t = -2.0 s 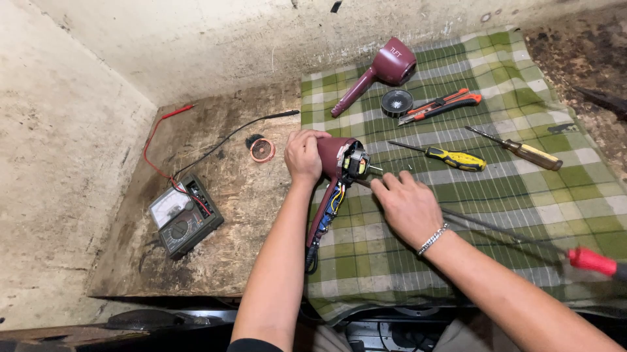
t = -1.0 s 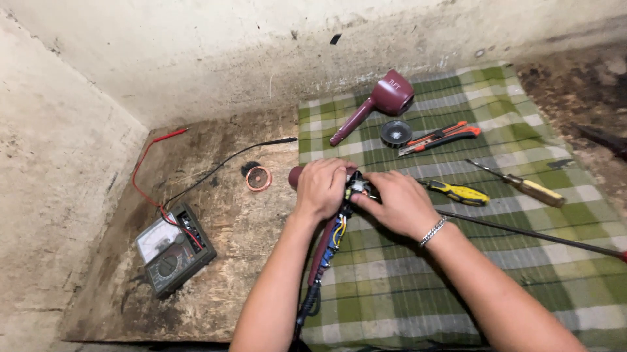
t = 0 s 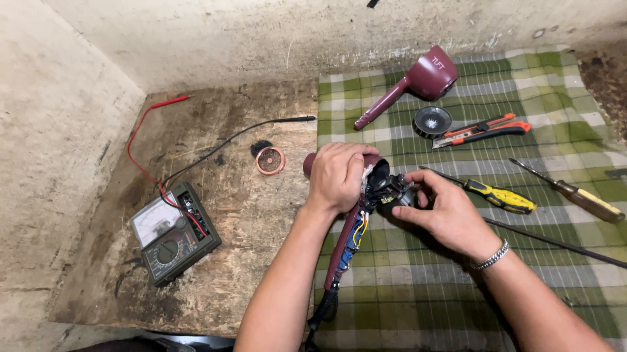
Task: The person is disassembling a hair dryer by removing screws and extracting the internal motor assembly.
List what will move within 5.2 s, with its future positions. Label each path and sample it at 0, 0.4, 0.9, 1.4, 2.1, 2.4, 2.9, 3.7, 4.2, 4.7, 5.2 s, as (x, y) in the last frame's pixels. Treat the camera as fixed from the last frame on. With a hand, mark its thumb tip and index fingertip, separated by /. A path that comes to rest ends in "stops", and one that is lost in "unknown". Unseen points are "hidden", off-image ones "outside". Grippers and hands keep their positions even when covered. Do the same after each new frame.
maroon hair dryer body: (353, 178) (360, 179) (357, 179) (353, 182) (355, 185) (360, 188) (362, 192) (376, 199) (383, 201) (373, 194) (353, 187)
hair dryer motor assembly: (396, 193) (395, 208) (392, 214) (383, 221) (392, 215) (393, 204) (395, 194) (378, 194) (381, 197) (386, 193) (397, 191)
left hand: (359, 157)/(378, 156) (362, 159)/(377, 161) (369, 162)/(374, 163) (338, 165)/(360, 157) (338, 163)/(362, 160) (350, 164)/(370, 165) (418, 225)/(408, 147) (391, 216)/(397, 175) (397, 220)/(407, 178) (390, 219)/(396, 176) (391, 217)/(396, 171)
right hand: (396, 214)/(403, 185) (392, 229)/(411, 201) (387, 235)/(411, 210) (378, 245)/(405, 218) (389, 241)/(410, 203) (393, 227)/(415, 189) (399, 217)/(427, 172) (400, 204)/(390, 196) (396, 207)/(390, 204) (432, 172)/(438, 170) (396, 208)/(404, 173)

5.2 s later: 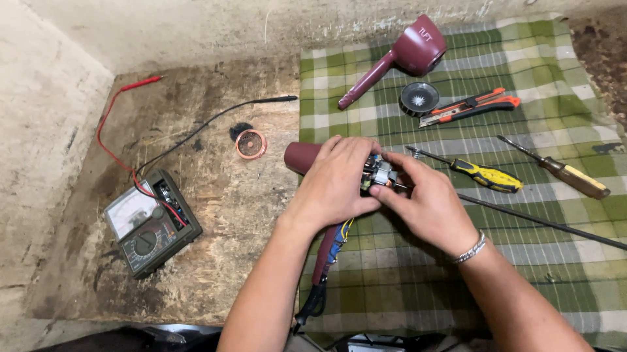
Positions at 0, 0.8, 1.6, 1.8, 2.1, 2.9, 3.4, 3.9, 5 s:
hair dryer motor assembly: (378, 174) (388, 188) (383, 189) (382, 187) (379, 187) (379, 186) (379, 185) (380, 185) (381, 191)
left hand: (373, 202)/(376, 153) (356, 203)/(360, 142) (349, 200)/(352, 147) (347, 200)/(348, 148) (345, 200)/(348, 149) (344, 198)/(346, 150) (344, 200)/(345, 151) (350, 214)/(335, 135) (362, 218)/(373, 140)
right hand: (377, 192)/(386, 155) (391, 187)/(399, 182) (378, 214)/(392, 151) (379, 215)/(383, 161) (379, 211)/(389, 155) (379, 210)/(390, 155) (379, 208)/(393, 154) (382, 208)/(390, 155) (381, 214)/(391, 152)

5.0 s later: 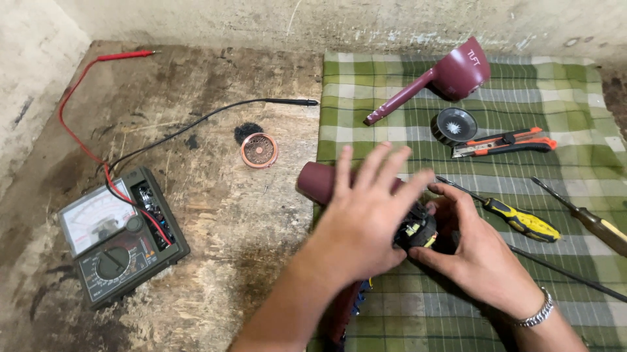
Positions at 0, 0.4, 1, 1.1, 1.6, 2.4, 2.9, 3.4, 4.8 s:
maroon hair dryer body: (362, 198) (361, 194) (351, 195) (348, 195) stops
hair dryer motor assembly: (416, 228) (423, 216) (414, 212) stops
left hand: (398, 259)/(431, 173) (402, 236)/(411, 190) (405, 237)/(406, 186) (406, 239)/(406, 184) (405, 234)/(406, 186) (405, 236)/(405, 184) stops
right hand: (415, 255)/(433, 185) (419, 243)/(444, 181) (425, 229)/(439, 172) (425, 230)/(436, 174) (438, 223)/(442, 177) (441, 218)/(438, 213) (440, 214)/(435, 212) (440, 216)/(436, 212) (440, 210)/(438, 227)

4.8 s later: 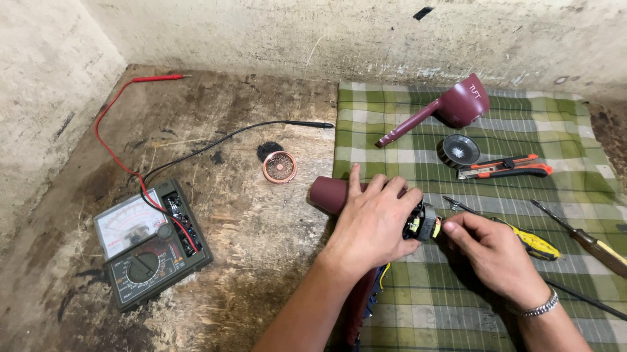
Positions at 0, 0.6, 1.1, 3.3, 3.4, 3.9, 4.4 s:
maroon hair dryer body: (362, 207) (362, 206) (372, 220) stops
left hand: (417, 246)/(415, 197) (428, 261)/(421, 179) (391, 164)/(392, 193) outside outside outside outside
right hand: (447, 226)/(445, 242) (440, 242)/(441, 233) (525, 213)/(542, 165) unknown

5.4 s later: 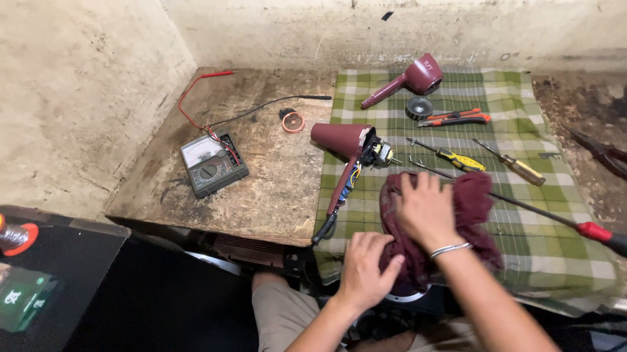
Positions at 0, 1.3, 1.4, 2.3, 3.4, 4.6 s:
hair dryer motor assembly: (379, 153) (372, 141) (370, 141) (375, 149) stops
maroon rag: (436, 225) (415, 217) (415, 217) (428, 212) (437, 211) (437, 214)
left hand: (397, 256)/(388, 238) (328, 167)/(325, 159) (329, 167)/(326, 159) (414, 232)/(407, 206) stops
right hand: (403, 196)/(405, 178) (366, 152)/(369, 152) (365, 149)/(368, 152) (383, 130)/(381, 129) (512, 114)/(517, 87) (454, 92)/(452, 92)

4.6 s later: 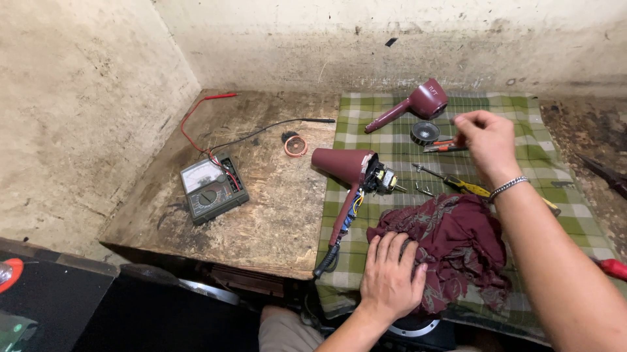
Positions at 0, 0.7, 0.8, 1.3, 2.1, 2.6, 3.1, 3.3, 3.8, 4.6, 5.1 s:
maroon hair dryer body: (349, 167) (349, 167) (349, 167) (349, 167) (349, 167) (349, 167) (366, 163) (363, 159) stops
hair dryer motor assembly: (382, 179) (377, 173) (374, 175) (381, 178) (381, 178) (381, 178) (390, 185) (386, 187) (378, 188) (360, 197) (363, 198)
maroon rag: (449, 249) (431, 249) (428, 248) (438, 251) (422, 251) (413, 246) (410, 246) stops
left hand: (425, 266)/(414, 244) (425, 267)/(415, 245) (424, 267)/(415, 244) (421, 265)/(415, 246) (425, 272)/(409, 221) (375, 182)/(378, 179) (357, 139)/(375, 145) (350, 135)/(371, 139) (341, 129)/(365, 134) (332, 127)/(358, 135) (336, 127)/(362, 137)
right hand: (462, 118)/(460, 119) (368, 171)/(368, 163) (366, 170)/(363, 167) (425, 133)/(419, 137) (417, 233)/(408, 219) (390, 221)/(393, 209) (411, 212)/(413, 225) (402, 228)/(407, 218) (405, 159)/(418, 171) (413, 170)/(416, 173) (387, 197)/(391, 182)

